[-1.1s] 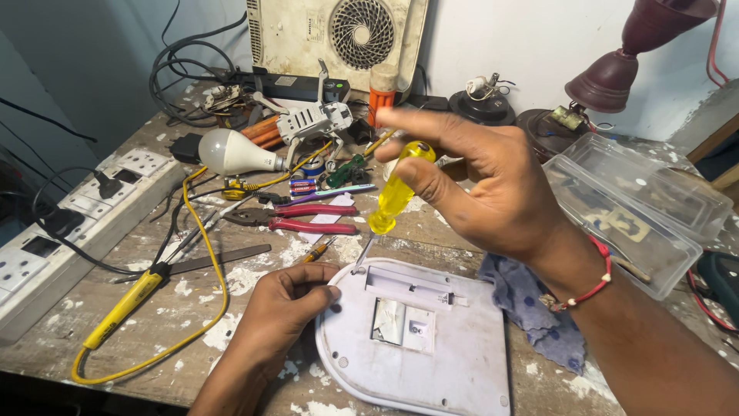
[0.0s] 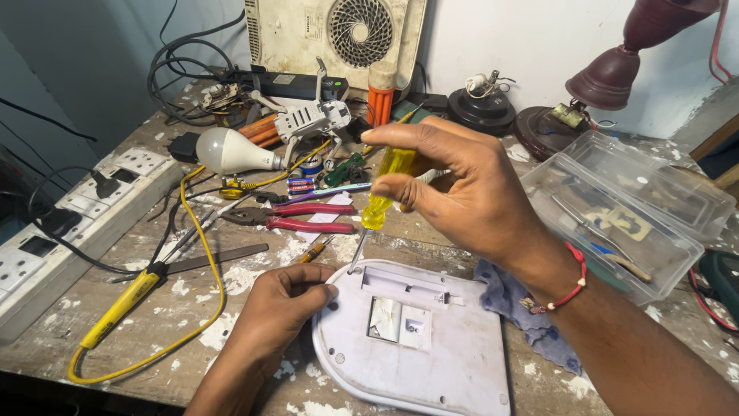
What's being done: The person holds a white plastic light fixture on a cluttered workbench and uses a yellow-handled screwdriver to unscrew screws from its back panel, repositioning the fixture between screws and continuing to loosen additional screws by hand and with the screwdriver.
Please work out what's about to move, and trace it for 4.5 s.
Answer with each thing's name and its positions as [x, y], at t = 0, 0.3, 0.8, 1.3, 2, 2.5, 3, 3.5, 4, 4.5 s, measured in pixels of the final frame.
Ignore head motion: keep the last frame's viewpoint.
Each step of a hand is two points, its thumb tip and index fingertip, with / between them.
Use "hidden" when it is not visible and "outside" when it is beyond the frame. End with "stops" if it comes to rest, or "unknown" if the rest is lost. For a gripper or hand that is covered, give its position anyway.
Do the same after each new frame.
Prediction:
right hand: [373, 192]/[364, 132] [391, 188]/[372, 135] [397, 175]/[372, 128] [374, 182]/[388, 139] [383, 188]/[383, 155] [357, 184]/[392, 149] [376, 186]/[405, 156] [388, 190]/[386, 131] [387, 192]/[387, 147] [385, 185]/[413, 153]

